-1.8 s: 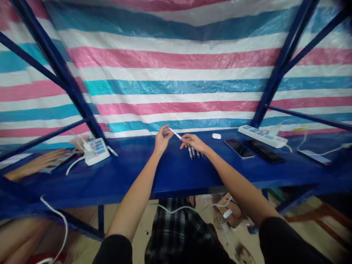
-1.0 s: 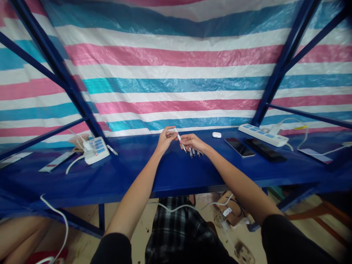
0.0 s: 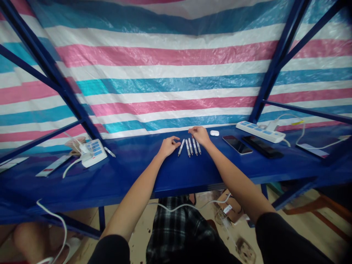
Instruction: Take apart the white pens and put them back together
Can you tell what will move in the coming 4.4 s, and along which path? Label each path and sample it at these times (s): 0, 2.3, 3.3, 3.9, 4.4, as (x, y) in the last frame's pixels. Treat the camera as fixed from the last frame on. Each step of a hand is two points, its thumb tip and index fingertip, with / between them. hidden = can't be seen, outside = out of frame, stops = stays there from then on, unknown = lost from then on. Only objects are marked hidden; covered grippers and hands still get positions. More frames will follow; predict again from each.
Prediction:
left hand: (181, 143)/(181, 140) (171, 134)/(166, 140) (164, 140)/(165, 141) (166, 141)/(170, 139) (169, 142)/(173, 139)
right hand: (190, 130)/(189, 134) (201, 127)/(195, 130) (194, 133)/(192, 129) (197, 132)/(195, 129) (193, 136)/(193, 137)

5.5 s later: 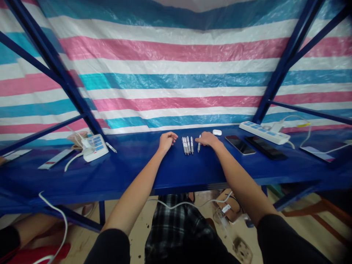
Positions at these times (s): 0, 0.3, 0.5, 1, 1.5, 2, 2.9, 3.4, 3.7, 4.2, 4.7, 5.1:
white pen: (199, 144) (198, 137) (189, 134) (185, 137) (184, 137) (183, 135) (182, 136) (181, 137) (179, 137) (174, 137) stops
left hand: (172, 141)/(177, 138) (174, 136)/(180, 128) (185, 137)/(189, 129) (186, 138)/(186, 137) (184, 138)/(185, 137) (183, 137)/(183, 136) (182, 138)/(184, 137) (182, 139)/(184, 138) (179, 139)/(182, 138) (179, 136)/(181, 137) stops
right hand: (196, 141)/(201, 143) (192, 132)/(196, 138) (185, 134)/(187, 138) (185, 134)/(190, 140) (184, 136)/(185, 140) (183, 135)/(186, 132) (182, 136)/(186, 135) (184, 138)/(186, 135) (184, 137)/(184, 135) (189, 131)/(189, 133) (194, 126)/(193, 128) (185, 133)/(187, 135)

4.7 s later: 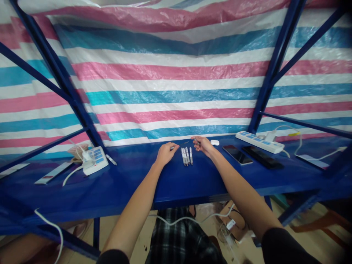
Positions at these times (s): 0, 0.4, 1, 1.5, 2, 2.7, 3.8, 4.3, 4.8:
white pen: (173, 147) (173, 148) (171, 145) (174, 147) (175, 148) (175, 147) (180, 148) stops
right hand: (193, 136)/(192, 139) (185, 144)/(187, 145) (190, 140)/(191, 141) (187, 143)/(187, 143) unknown

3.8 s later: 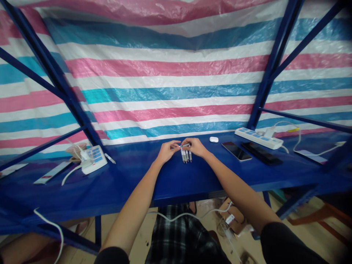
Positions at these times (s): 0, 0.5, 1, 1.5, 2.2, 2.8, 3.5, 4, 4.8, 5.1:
white pen: (179, 146) (180, 147) (179, 147) (179, 148) (180, 148) (183, 149) (184, 145) (194, 146) (199, 155) (199, 155)
left hand: (181, 148)/(181, 142) (182, 148)/(182, 142) (182, 148)/(183, 143) (182, 149)/(183, 143) (182, 149)/(184, 143) (179, 141)/(176, 133) (175, 138)/(178, 137) (181, 146)/(182, 142) (186, 155)/(187, 152) (186, 150)/(187, 139)
right hand: (183, 148)/(182, 146) (181, 148)/(181, 147) (181, 147)/(182, 148) (181, 146)/(183, 149) (182, 146)/(185, 151) (180, 146)/(176, 139) (182, 143)/(179, 132) (191, 143)/(190, 133) (187, 151)/(191, 150) (187, 145)/(190, 150)

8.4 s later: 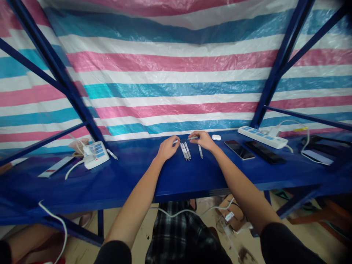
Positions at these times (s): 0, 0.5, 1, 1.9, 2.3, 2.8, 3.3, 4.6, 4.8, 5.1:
right hand: (190, 141)/(188, 138) (192, 139)/(191, 137) (193, 138)/(190, 136) (194, 137)/(191, 135) (192, 132)/(193, 135) (188, 139)/(188, 139) (190, 138)/(190, 137) (187, 139)/(187, 138) (193, 133)/(190, 134) (191, 140)/(188, 137)

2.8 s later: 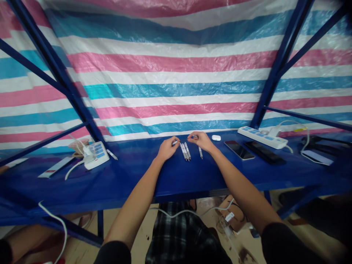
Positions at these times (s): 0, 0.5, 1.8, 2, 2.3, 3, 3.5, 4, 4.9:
right hand: (188, 140)/(188, 139) (190, 138)/(191, 138) (187, 139)/(187, 138) (193, 134)/(191, 135) (191, 140)/(188, 138) (189, 141)/(188, 140) (184, 144)/(184, 143) (182, 144)/(183, 144) (183, 142)/(185, 146)

